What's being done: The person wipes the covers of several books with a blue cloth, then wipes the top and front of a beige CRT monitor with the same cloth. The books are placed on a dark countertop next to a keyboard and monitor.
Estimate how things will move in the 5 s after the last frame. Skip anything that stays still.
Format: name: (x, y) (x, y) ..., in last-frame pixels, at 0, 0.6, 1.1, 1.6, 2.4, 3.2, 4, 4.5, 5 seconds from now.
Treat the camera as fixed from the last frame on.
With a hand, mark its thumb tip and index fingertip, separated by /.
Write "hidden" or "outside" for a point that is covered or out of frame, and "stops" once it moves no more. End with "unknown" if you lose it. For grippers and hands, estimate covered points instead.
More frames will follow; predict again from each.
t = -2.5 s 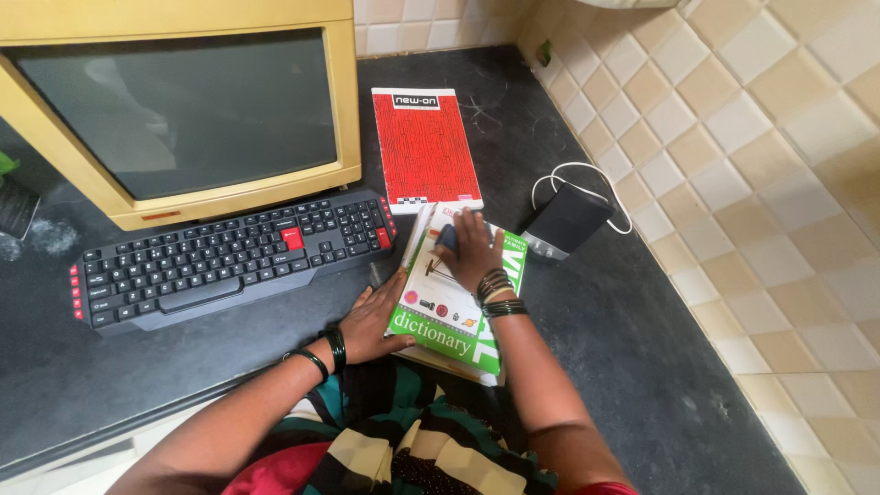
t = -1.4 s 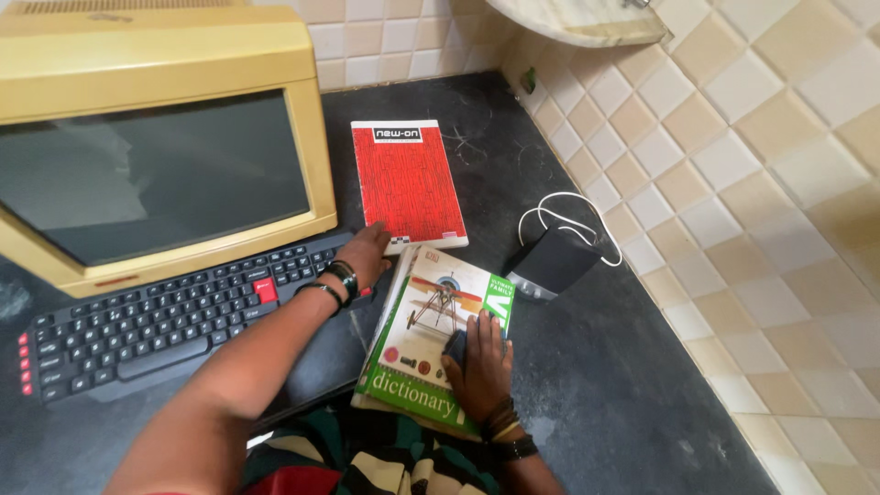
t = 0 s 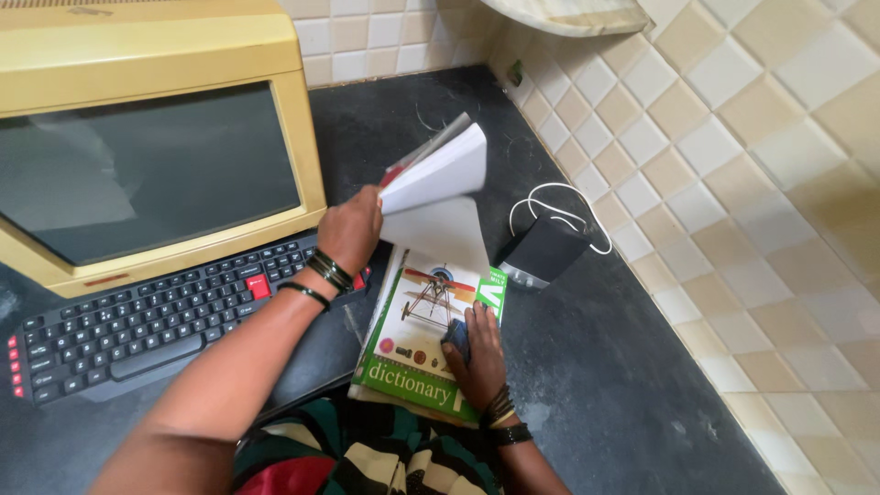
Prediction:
red and orange new-on notebook: (435, 193) (450, 285) (441, 306) stops
blue cloth: (457, 337) (528, 378) (476, 353) (384, 321) (440, 226) (442, 274) (435, 230) (473, 283) (401, 336)
left hand: (380, 201)/(377, 198) (385, 361)/(397, 339) (390, 363)/(366, 306) (386, 369)/(369, 310) (383, 369)/(378, 311) (377, 402)/(377, 331) (378, 405)/(381, 336) stops
right hand: (447, 345)/(472, 311) (541, 377)/(533, 363) (484, 353)/(483, 332) (371, 344)/(381, 292) (428, 226)/(453, 208) (426, 282)/(454, 247) (422, 233)/(450, 211) (458, 285)/(495, 262) (388, 345)/(415, 307)

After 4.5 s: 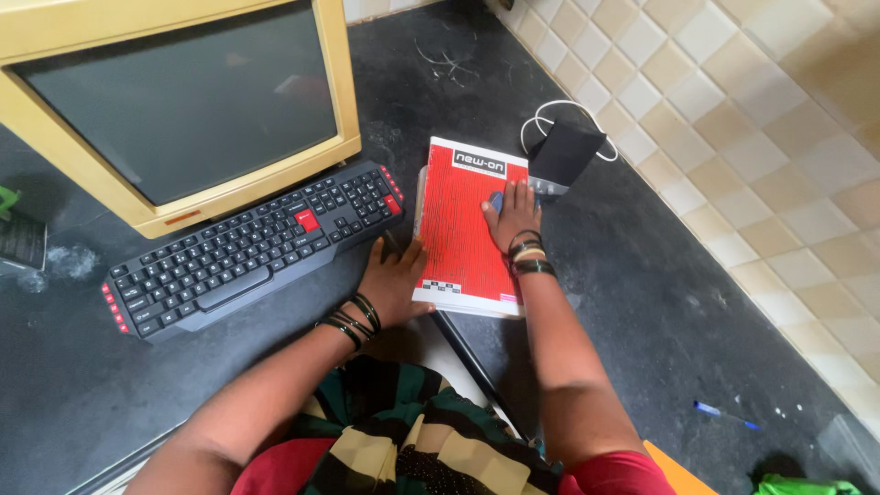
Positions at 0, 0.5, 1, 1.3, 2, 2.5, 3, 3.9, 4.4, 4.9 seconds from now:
red and orange new-on notebook: (470, 224) (470, 224) (470, 224) (470, 224) (472, 214) (422, 147) (472, 233) (475, 224) (478, 226) (470, 231)
blue cloth: (496, 202) (441, 252) (483, 288) (519, 313) (564, 315) (535, 282) (540, 287) (478, 304) (435, 256) (424, 183)
left hand: (431, 309)/(423, 249) (433, 310)/(428, 248) (431, 311)/(423, 248) (437, 313)/(423, 248) (456, 286)/(456, 258) (402, 243)/(398, 224) (416, 279)/(438, 281) (414, 281)/(407, 251) (413, 284)/(407, 248) (405, 284)/(396, 248)
right hand: (484, 204)/(514, 180) (430, 261)/(449, 226) (466, 298)/(492, 257) (516, 321)/(529, 280) (555, 315)/(558, 293) (539, 278)/(530, 259) (527, 291)/(532, 270) (468, 313)/(487, 264) (424, 273)/(425, 225) (413, 193)/(424, 157)

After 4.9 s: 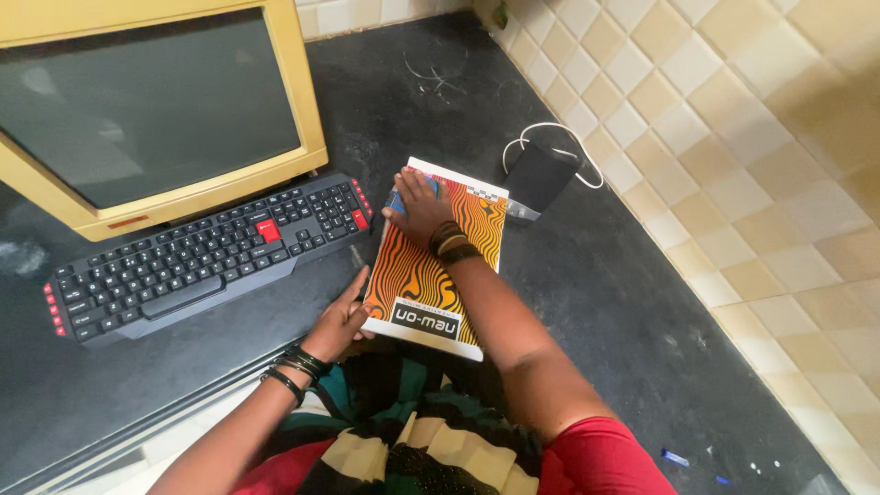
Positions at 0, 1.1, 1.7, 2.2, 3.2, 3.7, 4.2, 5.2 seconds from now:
blue cloth: (399, 203) (428, 195) (465, 204) (470, 255) (458, 231) (427, 191) (402, 218) (404, 335)
left hand: (369, 308)/(364, 269) (413, 287)/(402, 245) (412, 284)/(401, 242) (411, 284)/(400, 242) (413, 280)/(407, 239) (416, 278)/(407, 238) (413, 268)/(393, 220) (402, 267)/(397, 241)
right hand: (386, 213)/(400, 176) (416, 202)/(434, 166) (449, 206)/(481, 180) (456, 262)/(483, 228) (442, 237)/(470, 203) (416, 197)/(431, 165) (393, 230)/(397, 191) (396, 354)/(399, 302)

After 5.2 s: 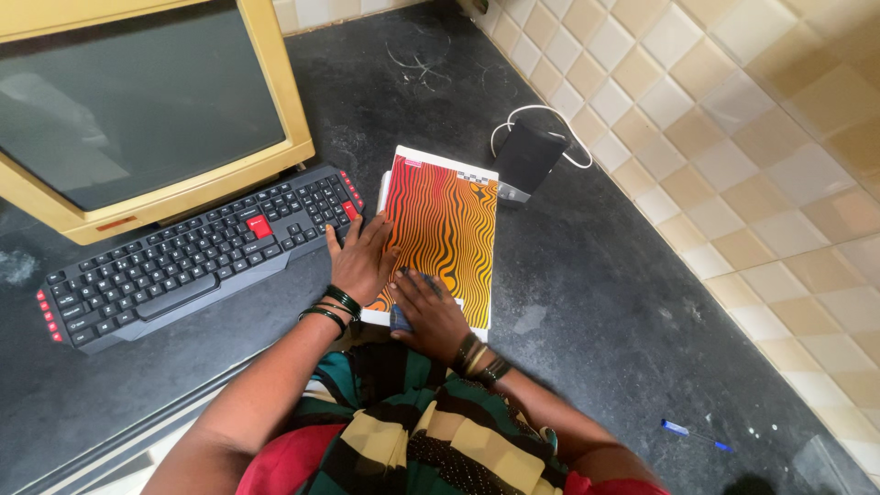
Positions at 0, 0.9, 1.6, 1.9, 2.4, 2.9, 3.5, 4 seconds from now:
blue cloth: (400, 318) (468, 336) (453, 241) (442, 197) (389, 170) (398, 169) (450, 178) (454, 200)
right hand: (393, 336)/(393, 285) (456, 352)/(470, 301) (440, 246)/(464, 211) (427, 202)/(455, 170) (377, 180)/(391, 143) (388, 175)/(407, 144) (437, 181)/(464, 156) (442, 204)/(469, 177)

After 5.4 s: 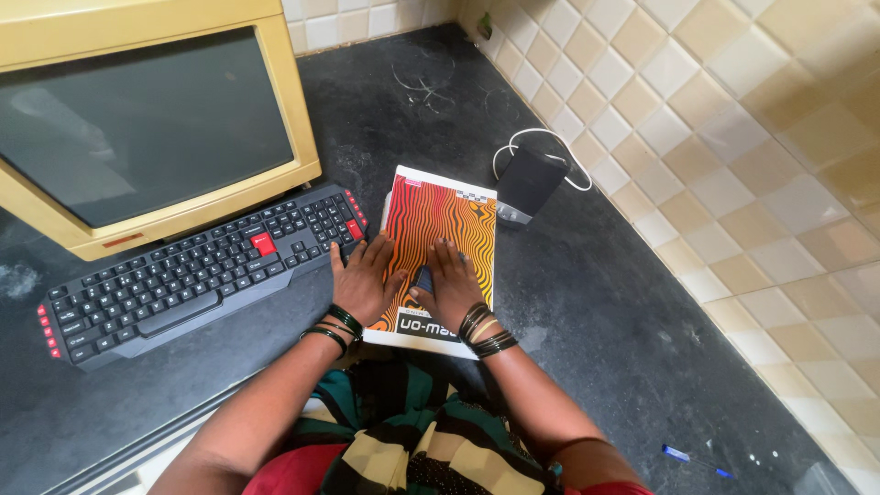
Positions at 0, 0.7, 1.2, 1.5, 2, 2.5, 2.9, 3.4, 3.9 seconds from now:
red and orange new-on notebook: (436, 257) (436, 257) (436, 257) (436, 240) (398, 161) (393, 126) (392, 128) (384, 121) (384, 121)
blue cloth: (424, 281) (416, 339) (459, 347) (468, 321) (433, 212) (437, 173) (430, 168) (441, 160) (495, 297)
left hand: (401, 273)/(389, 242) (399, 271)/(390, 243) (396, 271)/(388, 242) (347, 281)/(342, 251) (350, 303)/(340, 264) (348, 301)/(340, 263) (348, 300)/(339, 263) (350, 301)/(340, 264) (366, 289)/(358, 261)
right hand: (412, 290)/(433, 245) (411, 358)/(418, 303) (464, 358)/(458, 315) (468, 335)/(458, 295) (437, 222)/(421, 194) (443, 177)/(431, 157) (431, 173)/(435, 167) (440, 165)/(437, 157) (490, 299)/(495, 282)

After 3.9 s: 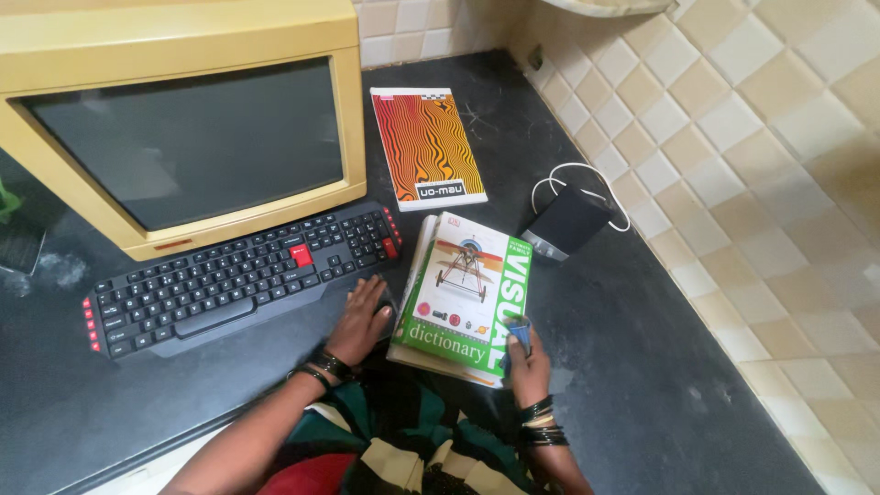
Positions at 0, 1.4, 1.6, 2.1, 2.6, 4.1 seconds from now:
green and white visual dictionary: (465, 293) (434, 313) (440, 314) (442, 311) (446, 282) (422, 135)
blue cloth: (518, 334) (492, 370) (499, 370) (506, 368) (513, 338) (491, 165)
left hand: (389, 312)/(383, 283) (389, 336)/(394, 338) (400, 341)/(401, 332) (401, 337)/(402, 321) (379, 303)/(396, 292) (385, 324)/(376, 282)
right hand: (513, 336)/(519, 319) (480, 374)/(483, 357) (487, 374)/(485, 359) (493, 371)/(475, 370) (500, 345)/(480, 327) (492, 167)/(493, 159)

